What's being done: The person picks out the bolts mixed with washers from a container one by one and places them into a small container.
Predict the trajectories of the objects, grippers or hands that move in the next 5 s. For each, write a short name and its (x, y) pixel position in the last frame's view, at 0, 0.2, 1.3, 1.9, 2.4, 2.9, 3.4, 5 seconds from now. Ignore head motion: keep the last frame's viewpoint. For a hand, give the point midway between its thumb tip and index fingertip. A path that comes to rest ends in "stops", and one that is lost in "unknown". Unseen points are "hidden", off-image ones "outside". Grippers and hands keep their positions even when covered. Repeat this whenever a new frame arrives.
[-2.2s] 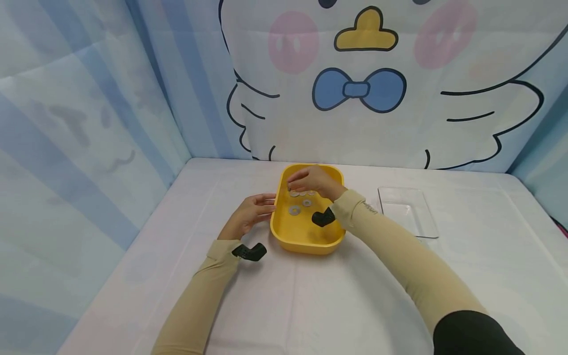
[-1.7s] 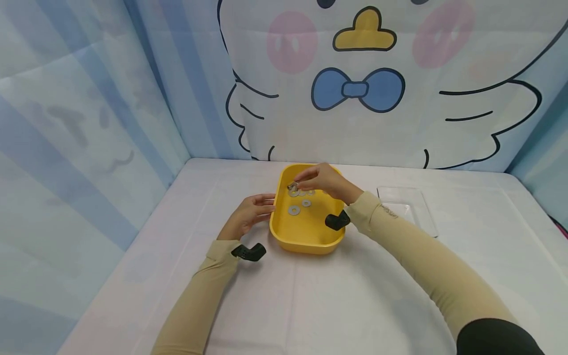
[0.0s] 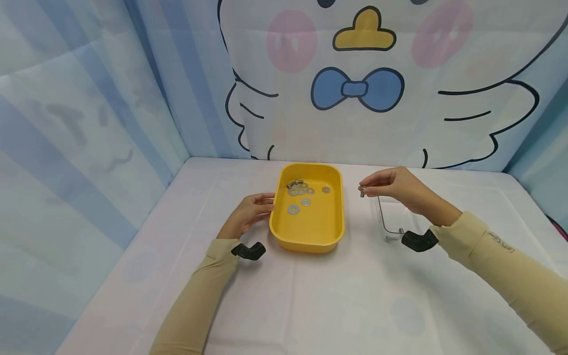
short silver bolt: (361, 191) (371, 190) (406, 201) (407, 198) (400, 201) (389, 208) stops
right hand: (362, 189) (372, 188) (403, 196) (404, 193) (405, 190) (404, 190) (403, 187) (355, 164)

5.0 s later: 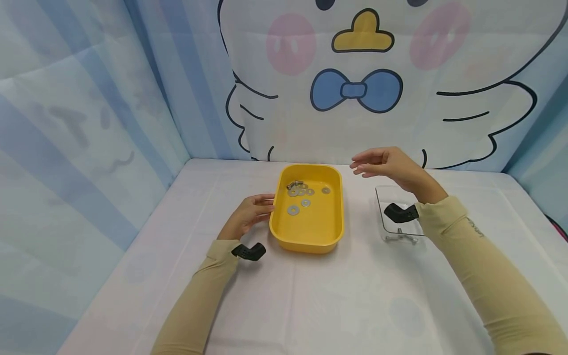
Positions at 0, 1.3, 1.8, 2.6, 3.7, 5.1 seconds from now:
right hand: (354, 164) (317, 169) (305, 173) (297, 181) (292, 181) (290, 185)

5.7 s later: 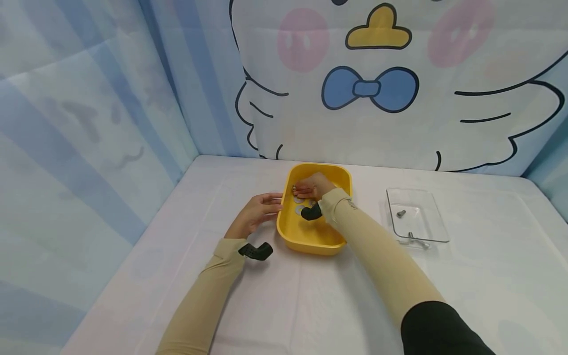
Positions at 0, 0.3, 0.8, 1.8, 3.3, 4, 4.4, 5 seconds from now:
short silver bolt: (295, 189) (294, 188) (294, 189) (296, 187) (321, 200) (357, 199) (385, 189) (421, 193)
right hand: (297, 186) (296, 185) (295, 184) (297, 183) (322, 199) (356, 194) (382, 189) (421, 192)

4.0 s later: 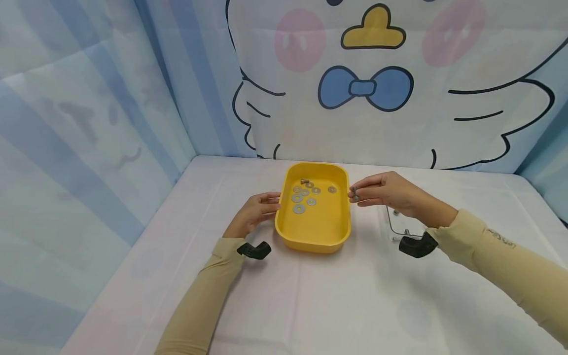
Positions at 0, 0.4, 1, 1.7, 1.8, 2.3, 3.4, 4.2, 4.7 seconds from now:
short silver bolt: (354, 196) (381, 186) (416, 190) (426, 197) (425, 199) (425, 201) (411, 226) stops
right hand: (352, 192) (378, 186) (417, 189) (425, 198) (425, 199) (424, 201) (424, 194) (387, 177) (355, 167)

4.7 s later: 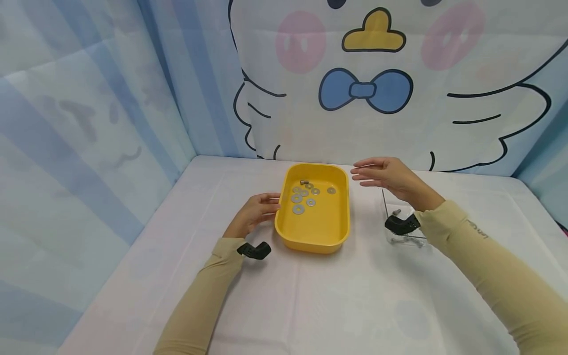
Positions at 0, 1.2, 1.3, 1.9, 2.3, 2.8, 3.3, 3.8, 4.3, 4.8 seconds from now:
short silver bolt: (304, 182) (304, 182) (304, 182) (304, 182) (301, 181) (295, 185) stops
right hand: (355, 168) (312, 178) (311, 178) (309, 177) (306, 178) (299, 180) (296, 183) stops

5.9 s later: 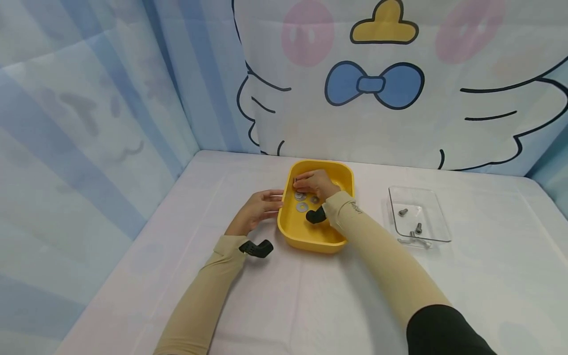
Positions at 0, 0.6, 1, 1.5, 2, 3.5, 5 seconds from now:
short silver bolt: (296, 182) (294, 182) (295, 179) (297, 176) (304, 175) (386, 174) (434, 190)
right hand: (297, 181) (295, 182) (297, 179) (299, 175) (307, 174) (386, 172) (435, 190)

